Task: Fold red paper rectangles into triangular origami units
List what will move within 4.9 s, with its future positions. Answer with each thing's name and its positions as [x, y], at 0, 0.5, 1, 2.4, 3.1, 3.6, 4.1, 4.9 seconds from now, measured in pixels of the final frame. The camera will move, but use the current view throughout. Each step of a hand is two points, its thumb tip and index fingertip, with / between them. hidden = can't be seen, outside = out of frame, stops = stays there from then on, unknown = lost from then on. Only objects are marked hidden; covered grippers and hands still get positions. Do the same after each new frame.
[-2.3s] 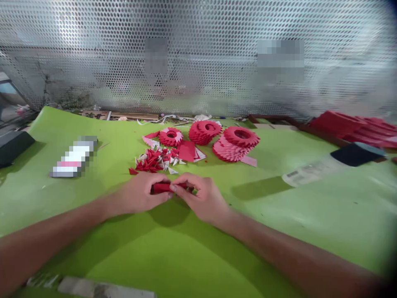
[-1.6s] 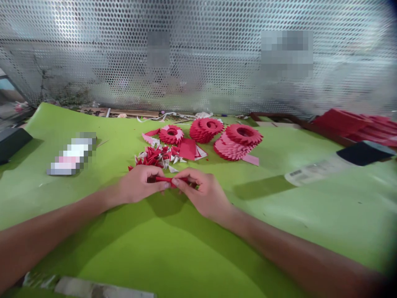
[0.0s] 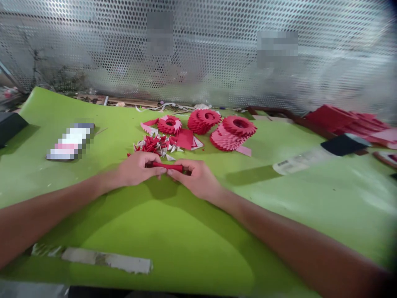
small red paper rectangle: [168, 166] [168, 167] [170, 162] [167, 159] [167, 173] [168, 171] [172, 180] [161, 192]
left hand: [169, 171]/[159, 176] [165, 174]/[159, 177] [159, 168]/[152, 172] [165, 167]/[159, 171] [157, 171]/[167, 161] [160, 165]/[160, 168] [167, 171]/[165, 175] [169, 182]/[163, 190]
right hand: [167, 172]/[169, 176] [168, 170]/[168, 176] [171, 165]/[172, 173] [178, 165]/[178, 167] [174, 173]/[172, 179] [174, 171]/[171, 175] [176, 169]/[167, 169] [165, 200]/[161, 204]

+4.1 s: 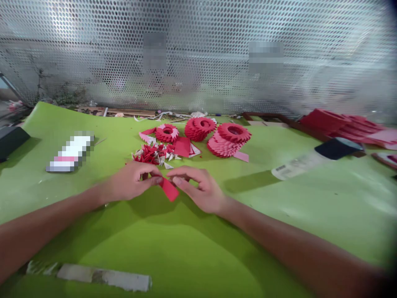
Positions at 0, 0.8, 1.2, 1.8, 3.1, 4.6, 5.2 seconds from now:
small red paper rectangle: [169, 189] [158, 201] [160, 196] [167, 186] [165, 181] stops
left hand: [164, 179]/[162, 183] [165, 191]/[160, 198] [165, 187]/[161, 191] [163, 183]/[165, 187] [163, 183]/[163, 184] [163, 179]/[164, 182] [162, 179]/[162, 183]
right hand: [172, 178]/[163, 177] [162, 210]/[158, 213] [162, 196]/[161, 199] [170, 184]/[170, 191] [168, 182]/[167, 186] [169, 180]/[167, 183] [168, 178]/[168, 184]

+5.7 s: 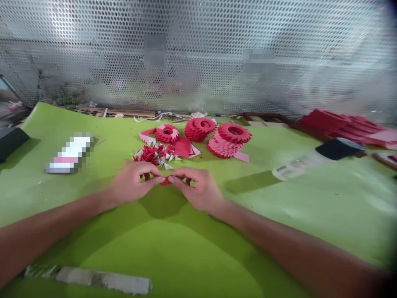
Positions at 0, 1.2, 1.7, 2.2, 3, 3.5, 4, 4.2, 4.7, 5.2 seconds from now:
left hand: [164, 178]/[162, 182] [166, 182]/[166, 184] [160, 177]/[164, 182] [165, 180]/[162, 188] [161, 190]/[155, 187] [159, 193]/[161, 191] [156, 193]/[162, 194] [157, 196]/[167, 187] [159, 200]/[163, 192] [160, 199]/[165, 189]
right hand: [170, 177]/[166, 182] [170, 181]/[166, 185] [170, 179]/[166, 181] [172, 175]/[168, 174] [170, 179]/[165, 178] [171, 187]/[168, 187] [168, 180]/[169, 181] [168, 180]/[170, 181] [168, 180]/[170, 179] [168, 181]/[167, 174]

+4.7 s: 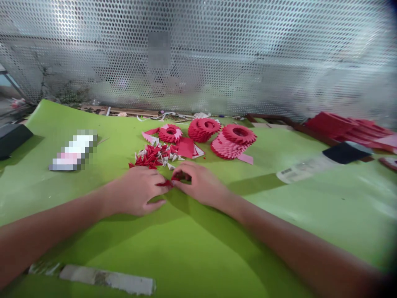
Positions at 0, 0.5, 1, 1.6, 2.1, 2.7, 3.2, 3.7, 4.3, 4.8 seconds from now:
small red paper rectangle: [168, 183] [170, 182] [169, 173] [171, 174] [169, 183] [166, 184] [168, 188] [168, 193] [167, 190] [171, 196]
left hand: [163, 201]/[167, 192] [164, 200]/[169, 189] [170, 182]/[166, 188] [169, 176]/[163, 187] [170, 180]/[167, 191] [166, 179]/[164, 191] [168, 178]/[159, 191] [169, 182]/[159, 194] [166, 180]/[158, 194] [167, 186]/[158, 199]
right hand: [172, 181]/[173, 179] [172, 181]/[171, 175] [171, 182]/[173, 185] [169, 184]/[173, 192] [177, 178]/[172, 176] [179, 186]/[173, 187] [179, 194]/[173, 187] [169, 186]/[173, 195] [168, 186]/[176, 199] [169, 191]/[178, 202]

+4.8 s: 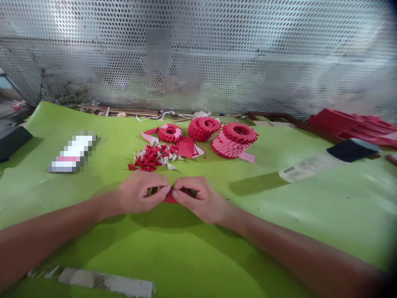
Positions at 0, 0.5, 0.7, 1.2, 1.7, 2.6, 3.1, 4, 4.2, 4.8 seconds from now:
small red paper rectangle: [170, 197] [161, 175] [168, 191] [170, 181] [168, 176] [167, 182] [167, 177] [173, 180] [169, 184] [169, 185]
left hand: [167, 187]/[157, 200] [158, 168]/[148, 184] [165, 184]/[158, 196] [166, 177]/[164, 181] [169, 178]/[168, 183] [163, 180]/[165, 180] [165, 179]/[165, 178] [171, 181]/[163, 194] [171, 187]/[161, 194] [170, 189]/[161, 196]
right hand: [168, 192]/[177, 203] [173, 182]/[174, 192] [169, 186]/[171, 192] [171, 182]/[171, 184] [174, 187]/[174, 189] [170, 194]/[169, 193] [170, 183]/[171, 182] [167, 189]/[168, 178] [168, 184]/[169, 184] [169, 181]/[172, 191]

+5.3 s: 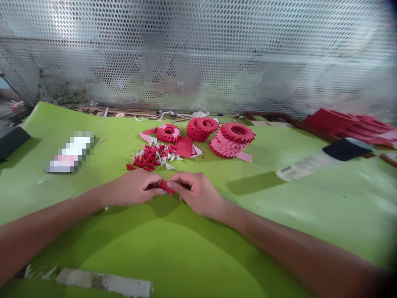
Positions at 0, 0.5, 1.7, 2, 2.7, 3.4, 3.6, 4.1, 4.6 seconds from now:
left hand: [165, 192]/[153, 195] [164, 184]/[158, 186] [162, 178]/[156, 185] [162, 181]/[159, 186] [164, 184]/[158, 190] [163, 183]/[159, 187] [164, 179]/[166, 176] [160, 185]/[168, 188] [166, 184]/[166, 180]
right hand: [166, 183]/[170, 194] [170, 177]/[172, 188] [171, 179]/[169, 191] [172, 177]/[170, 192] [168, 181]/[173, 195] [167, 181]/[171, 193] [170, 177]/[173, 189] stops

